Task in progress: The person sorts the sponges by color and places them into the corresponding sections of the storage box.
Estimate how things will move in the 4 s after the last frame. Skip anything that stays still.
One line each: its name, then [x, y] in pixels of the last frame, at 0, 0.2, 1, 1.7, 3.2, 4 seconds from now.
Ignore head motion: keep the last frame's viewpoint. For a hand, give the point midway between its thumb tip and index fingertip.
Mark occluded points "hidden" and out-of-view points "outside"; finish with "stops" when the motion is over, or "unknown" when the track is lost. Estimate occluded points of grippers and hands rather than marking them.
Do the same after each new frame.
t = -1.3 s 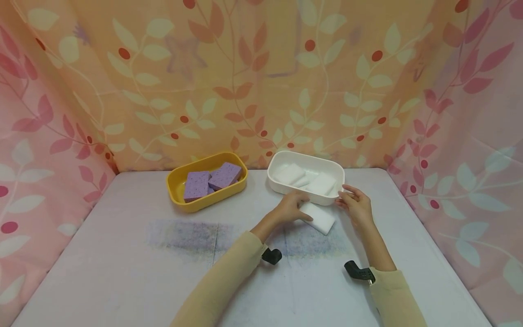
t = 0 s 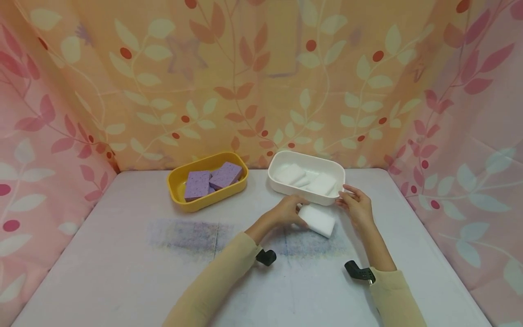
white rectangular sponge: [317, 220] [317, 219] [317, 199] [314, 185] [306, 178] [306, 179]
left hand: [308, 216] [308, 215] [307, 197] [305, 183] [296, 175] [286, 172]

